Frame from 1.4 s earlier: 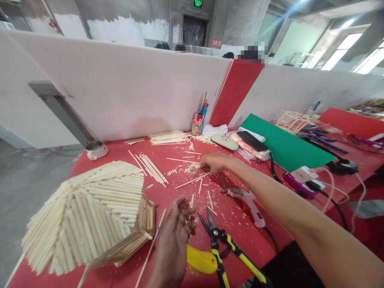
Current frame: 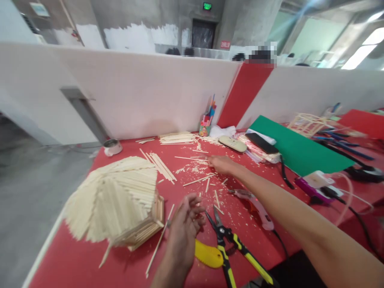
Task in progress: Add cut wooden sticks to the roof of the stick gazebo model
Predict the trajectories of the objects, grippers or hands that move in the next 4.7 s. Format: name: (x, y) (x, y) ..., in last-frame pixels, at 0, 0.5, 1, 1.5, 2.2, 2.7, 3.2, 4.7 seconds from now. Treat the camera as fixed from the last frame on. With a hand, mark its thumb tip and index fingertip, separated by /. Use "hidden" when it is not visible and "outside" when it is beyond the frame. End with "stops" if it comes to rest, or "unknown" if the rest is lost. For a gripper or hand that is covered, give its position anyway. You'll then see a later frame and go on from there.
yellow and black snips: (223, 234) (223, 234) (223, 234) (223, 234) (223, 234) (223, 234) (223, 234) (201, 243)
short wooden stick piece: hidden (187, 211) outside (187, 273) hidden hidden hidden hidden
short trimmed wooden stick: hidden hidden hidden hidden hidden (215, 167) (202, 211) (181, 267)
left hand: (189, 198)/(195, 198) (192, 229)/(195, 229) outside (186, 285)/(186, 274) (199, 204)/(189, 193) (197, 204)/(192, 200) (206, 216)/(200, 206) (189, 270)/(187, 266)

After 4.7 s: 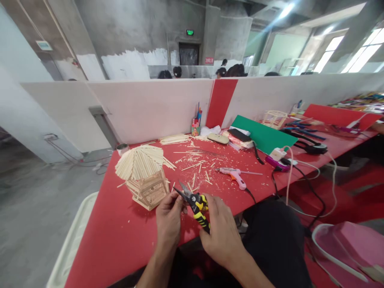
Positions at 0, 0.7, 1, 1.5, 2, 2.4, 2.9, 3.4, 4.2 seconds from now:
left hand: (185, 195)/(184, 197) (178, 199)/(182, 207) (181, 198)/(184, 201) (177, 198)/(182, 203) (177, 200)/(182, 207) (179, 199)/(183, 204) (185, 197)/(183, 198) (182, 197)/(183, 201) (182, 198)/(182, 202)

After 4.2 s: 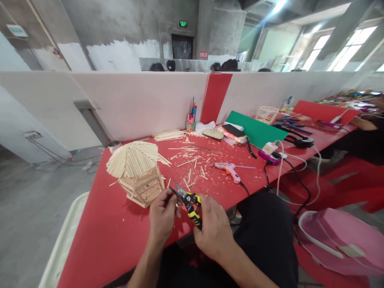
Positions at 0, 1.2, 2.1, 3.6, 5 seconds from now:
yellow and black snips: (191, 202) (211, 187) stops
yellow utility knife: hidden (186, 192) (204, 186) (207, 205) (191, 192)
short trimmed wooden stick: (175, 194) (176, 195) (191, 196) (184, 197) (181, 193)
left hand: (178, 194)/(178, 198) (178, 194)/(176, 197) (196, 196)/(195, 204) (187, 196)/(188, 203) (182, 194)/(184, 193)
right hand: (200, 222)/(200, 195) (191, 200)/(190, 191) (193, 192)/(194, 197) (209, 210)/(205, 197) (200, 200)/(199, 191)

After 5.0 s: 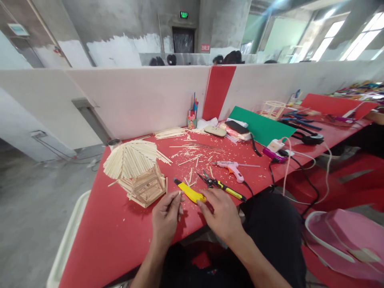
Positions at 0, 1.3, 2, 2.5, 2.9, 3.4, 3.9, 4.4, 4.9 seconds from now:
yellow utility knife: (191, 193) (155, 218) stops
short trimmed wooden stick: (181, 194) (118, 190) (119, 186) (116, 185) (116, 184) (119, 183) (120, 182) (113, 188) (115, 192)
left hand: (181, 196)/(183, 194) (117, 189)/(120, 194) (115, 185)/(120, 193) (113, 187)/(118, 193) (114, 185)/(120, 191) (114, 185)/(120, 191) (117, 183)/(124, 190) (115, 192)/(119, 191) (114, 193)/(121, 192)
right hand: (200, 201)/(199, 191) (129, 198)/(116, 190) (127, 192)/(118, 185) (124, 194)/(116, 185) (126, 190)/(116, 179) (132, 184)/(120, 168) (132, 183)/(120, 168) (184, 166)/(181, 153) (232, 167)/(231, 168)

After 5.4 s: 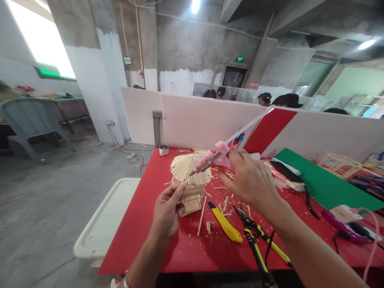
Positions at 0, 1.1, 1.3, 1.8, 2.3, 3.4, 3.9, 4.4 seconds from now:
pink hot glue gun: (217, 158) (211, 159) (210, 160) (210, 161) (212, 161) (214, 164) stops
right hand: (222, 168)/(226, 158) (220, 169)/(220, 159) (218, 170)/(219, 161) (218, 171)/(219, 163) (219, 171)/(220, 163) (220, 174)/(221, 167) stops

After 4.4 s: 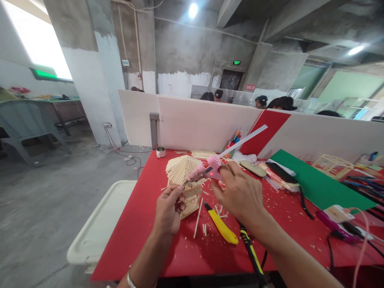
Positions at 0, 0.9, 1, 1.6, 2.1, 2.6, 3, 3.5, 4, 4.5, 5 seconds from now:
pink hot glue gun: (211, 168) (212, 168) (211, 168) (215, 167) (215, 169) (244, 177) (260, 220) stops
left hand: (185, 186)/(180, 190) (186, 186)/(182, 191) (186, 186)/(182, 191) (186, 187)/(183, 191) (184, 190)/(182, 190) (183, 189)/(176, 173) (184, 191)/(178, 155) (185, 191)/(189, 157) stops
right hand: (216, 177)/(218, 171) (217, 177)/(219, 170) (217, 177)/(219, 170) (219, 177)/(224, 171) (219, 179)/(223, 172) (239, 188)/(247, 182) (261, 225)/(263, 226) (210, 196)/(205, 184) (194, 191)/(187, 175) (190, 185)/(187, 183) (188, 184)/(187, 182)

